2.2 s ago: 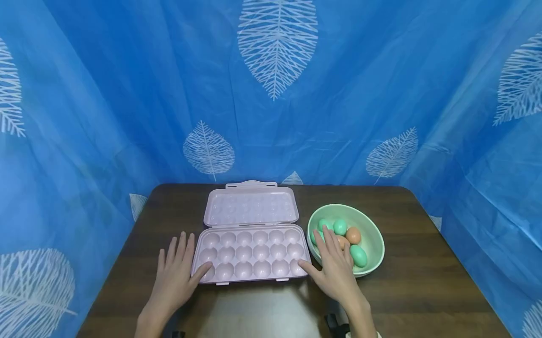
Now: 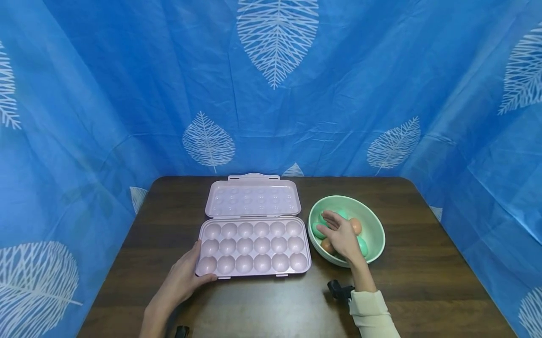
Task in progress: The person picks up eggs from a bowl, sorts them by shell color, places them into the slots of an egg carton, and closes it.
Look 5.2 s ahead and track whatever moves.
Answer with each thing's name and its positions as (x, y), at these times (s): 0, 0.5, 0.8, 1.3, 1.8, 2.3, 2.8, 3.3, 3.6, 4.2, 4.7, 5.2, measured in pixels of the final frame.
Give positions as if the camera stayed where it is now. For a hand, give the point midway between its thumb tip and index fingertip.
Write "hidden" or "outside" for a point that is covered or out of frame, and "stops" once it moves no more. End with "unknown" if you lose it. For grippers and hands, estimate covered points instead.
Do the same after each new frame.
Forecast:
green egg: (319, 230) (319, 230) (320, 230) (320, 229) (326, 218) (297, 218) (234, 230) (212, 228) stops
right hand: (322, 220) (321, 223) (319, 228) (320, 227) (328, 217) (299, 217) (233, 231) (211, 229) (210, 227) (210, 228) (224, 222) (269, 211)

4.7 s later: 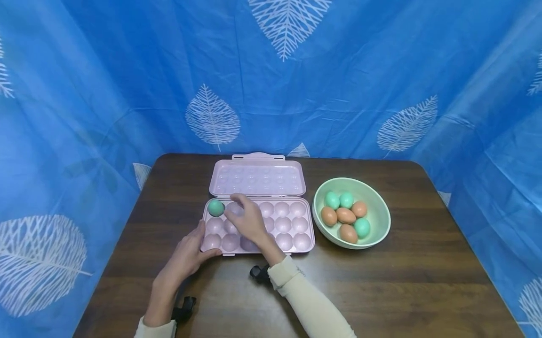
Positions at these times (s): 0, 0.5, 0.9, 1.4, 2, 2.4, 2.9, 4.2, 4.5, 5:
green egg: (332, 200) (332, 200) (332, 200) (332, 200) (333, 198) (328, 202) (330, 198) (240, 204) (232, 205) (232, 206)
right hand: (229, 204) (275, 193) (311, 188) (335, 186) (332, 193) (329, 200) (331, 195) (239, 204) (231, 205) (232, 206)

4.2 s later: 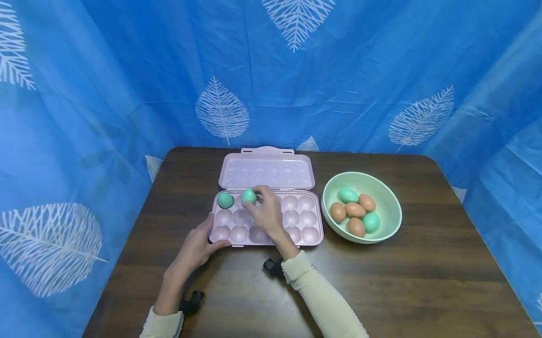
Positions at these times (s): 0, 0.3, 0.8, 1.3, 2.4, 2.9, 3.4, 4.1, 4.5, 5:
right hand: (248, 197) (240, 198) (241, 200) (243, 196) (324, 179) (349, 185) (350, 190) (344, 198) (342, 197) (344, 191)

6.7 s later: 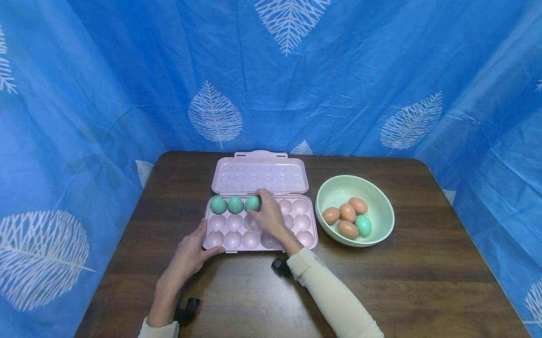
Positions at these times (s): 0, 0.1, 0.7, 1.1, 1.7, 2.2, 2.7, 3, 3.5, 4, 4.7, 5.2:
green egg: (362, 225) (362, 225) (362, 225) (362, 225) (362, 225) (362, 221) (361, 218) (357, 214) (344, 208) (343, 209) (340, 199) (305, 199)
right hand: (252, 204) (251, 204) (249, 205) (249, 205) (287, 204) (337, 209) (355, 207) (353, 205) (344, 204) (344, 207) (340, 199) (305, 198)

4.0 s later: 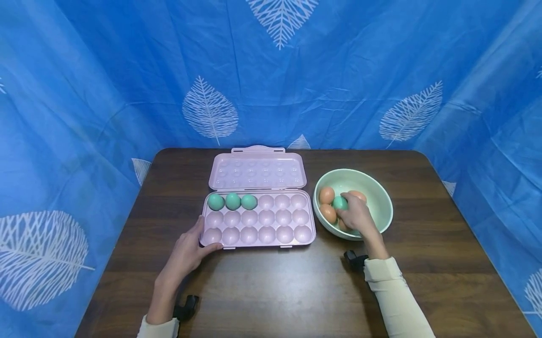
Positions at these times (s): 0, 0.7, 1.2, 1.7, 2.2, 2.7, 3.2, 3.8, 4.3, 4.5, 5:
green egg: (340, 204) (337, 195) (301, 195) (269, 199) (265, 202) stops
brown egg: (327, 195) (327, 195) (327, 195) (327, 195) (327, 195) (327, 195) (327, 195) (327, 195) (327, 195) (327, 195) (342, 206)
right hand: (342, 202) (338, 194) (301, 194) (269, 200) (265, 202) (265, 201) (272, 199) (316, 189) (338, 191) stops

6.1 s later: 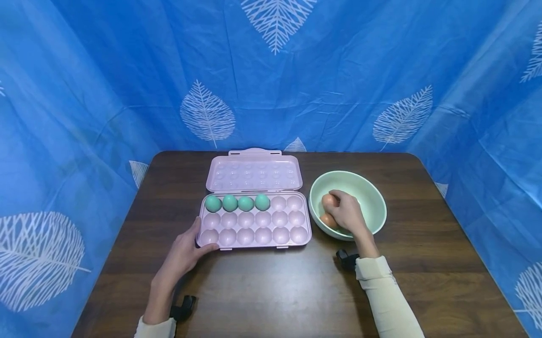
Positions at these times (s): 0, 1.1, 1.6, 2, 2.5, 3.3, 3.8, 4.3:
brown egg: (329, 202) (331, 194) (309, 194) (273, 206) (229, 215) (209, 219) stops
right hand: (330, 198) (332, 193) (311, 194) (273, 207) (226, 215) (207, 221) (208, 220) (212, 216)

